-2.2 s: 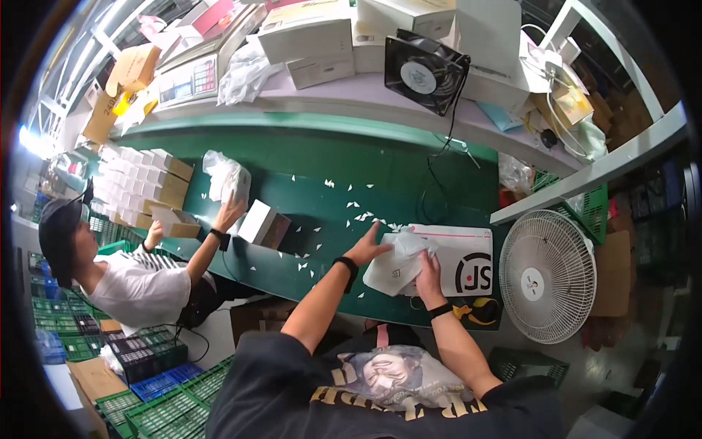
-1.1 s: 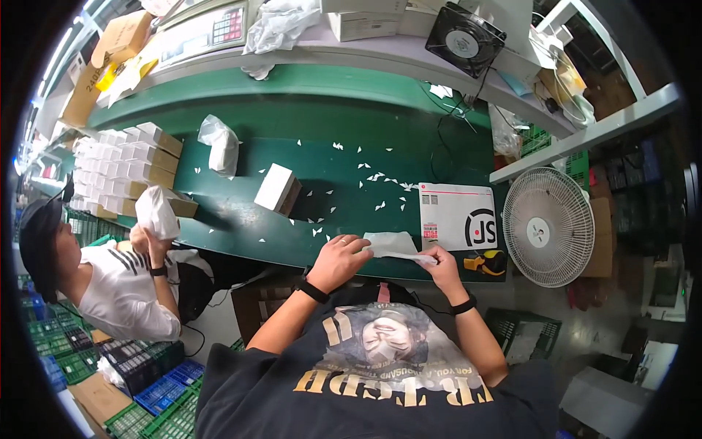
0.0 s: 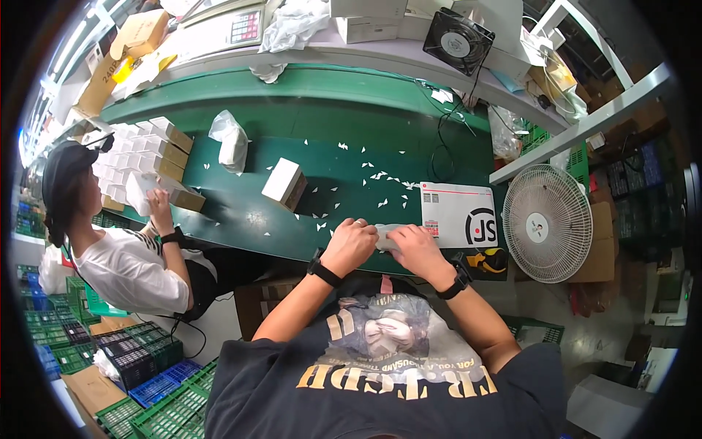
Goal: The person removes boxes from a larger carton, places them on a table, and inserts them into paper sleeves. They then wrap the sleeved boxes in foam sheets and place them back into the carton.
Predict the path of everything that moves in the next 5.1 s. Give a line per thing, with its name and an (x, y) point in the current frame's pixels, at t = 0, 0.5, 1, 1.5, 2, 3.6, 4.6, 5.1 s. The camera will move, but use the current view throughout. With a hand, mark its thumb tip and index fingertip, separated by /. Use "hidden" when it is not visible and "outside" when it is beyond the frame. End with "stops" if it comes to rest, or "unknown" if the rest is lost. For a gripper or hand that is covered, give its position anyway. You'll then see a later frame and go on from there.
item wrapped in white foam bag: (387, 236) (390, 240) (396, 236) (389, 237) (393, 228) (388, 239) (381, 247) (408, 248)
left hand: (371, 247)/(369, 244) (364, 239)/(365, 238) (362, 247)/(363, 232) (379, 234)/(380, 225) (371, 221)/(372, 228) (370, 230)/(364, 230) (344, 202)/(335, 208) (181, 159)/(175, 161)
right hand: (394, 256)/(389, 238) (406, 263)/(412, 252) (426, 261)/(432, 240) (401, 244)/(405, 234) (417, 221)/(414, 231) (405, 228)/(408, 222) (396, 249)/(390, 239) (416, 250)/(412, 246)

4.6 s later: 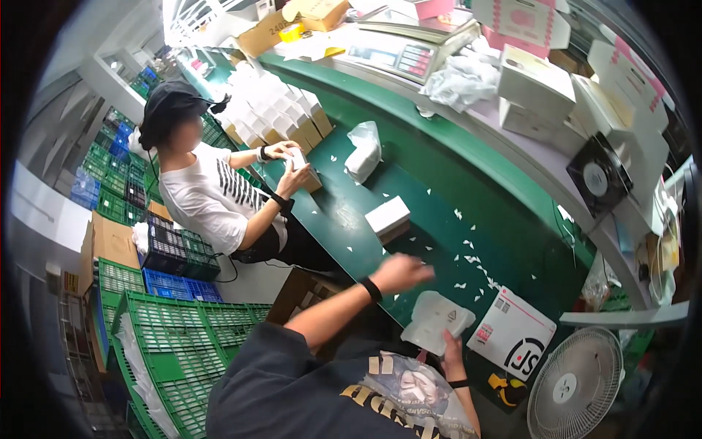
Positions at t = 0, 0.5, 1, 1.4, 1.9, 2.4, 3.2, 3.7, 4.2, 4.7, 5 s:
item wrapped in white foam bag: (434, 322) (455, 337) (429, 315) (458, 346) (472, 352) (459, 343) (437, 320) (428, 303) hidden hidden hidden
small white and tan product box: hidden hidden hidden (345, 182) (432, 286) (423, 297) (430, 297) stops
left hand: (428, 269)/(419, 268) (314, 138)/(309, 136) (286, 127)/(282, 125) (361, 222)/(369, 211) (452, 315)/(456, 307) (404, 291)/(399, 264) (408, 307)/(420, 282) (408, 308)/(420, 285) (405, 306)/(416, 291) (410, 310)/(412, 302) (409, 307)/(410, 299)
right hand: (445, 332)/(447, 320) (460, 343)/(460, 337) (434, 324)/(437, 317) (466, 357)/(465, 345) (482, 363)/(482, 351) (464, 356)/(471, 337) (452, 303)/(444, 310) (436, 313)/(456, 306) (407, 324)/(424, 297) (424, 313)/(451, 289) (425, 313)/(448, 291)

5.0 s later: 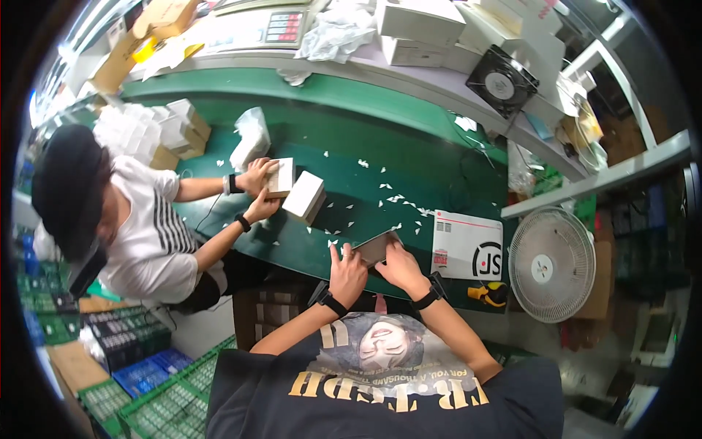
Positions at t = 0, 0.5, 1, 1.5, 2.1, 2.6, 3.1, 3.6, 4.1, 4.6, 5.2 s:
left hand: (360, 269)/(357, 261) (361, 273)/(356, 256) (372, 266)/(368, 255) (361, 251)/(361, 246) (369, 264)/(366, 244) (367, 265)/(366, 242) (363, 267)/(368, 246) (363, 271)/(368, 249) (373, 266)/(374, 253) (378, 258)/(375, 260) (370, 258)/(368, 255)
right hand: (378, 266)/(387, 236) (378, 264)/(386, 238) (393, 256)/(393, 245) (388, 237)/(385, 236) (389, 256)/(381, 241) (389, 257)/(380, 242) (390, 256)/(379, 244) (388, 259)/(377, 247) (387, 258)/(378, 242) stops

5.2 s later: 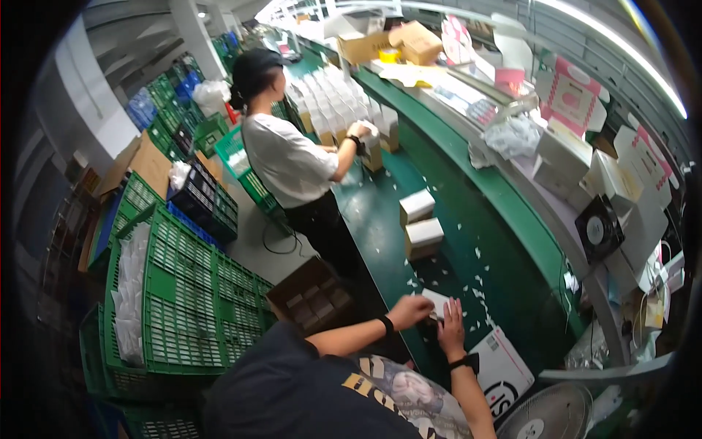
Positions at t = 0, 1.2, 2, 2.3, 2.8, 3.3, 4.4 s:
small white and tan product box: (435, 306) (437, 309) (438, 306) (434, 307) (438, 308) (324, 299) (332, 293)
left hand: (427, 308)/(427, 307) (425, 322)/(433, 307) (424, 320)/(432, 303) (425, 322)/(431, 306) (438, 318)/(437, 304) (315, 306)/(317, 309) (320, 323)/(327, 326)
right hand: (439, 325)/(445, 306) (436, 320)/(427, 327) (436, 317)/(429, 325) (437, 322)/(429, 325) (450, 329)/(461, 317) (337, 303)/(350, 296) (339, 295)/(342, 301)

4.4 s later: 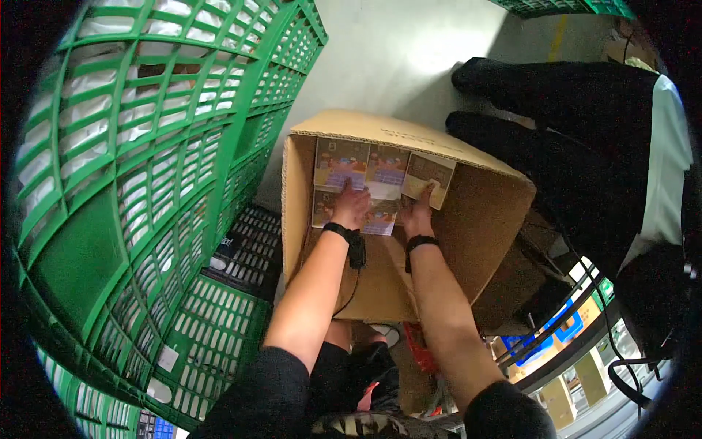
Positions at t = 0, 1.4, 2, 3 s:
small white and tan product box: (428, 180) (411, 170) (419, 235) hidden
left hand: (353, 184)/(355, 185) (373, 190)/(368, 184) (437, 295)/(438, 280) (316, 397)/(317, 391)
right hand: (430, 185)/(416, 182) (407, 178)/(396, 177) (429, 333)/(417, 318) (294, 417)/(301, 411)

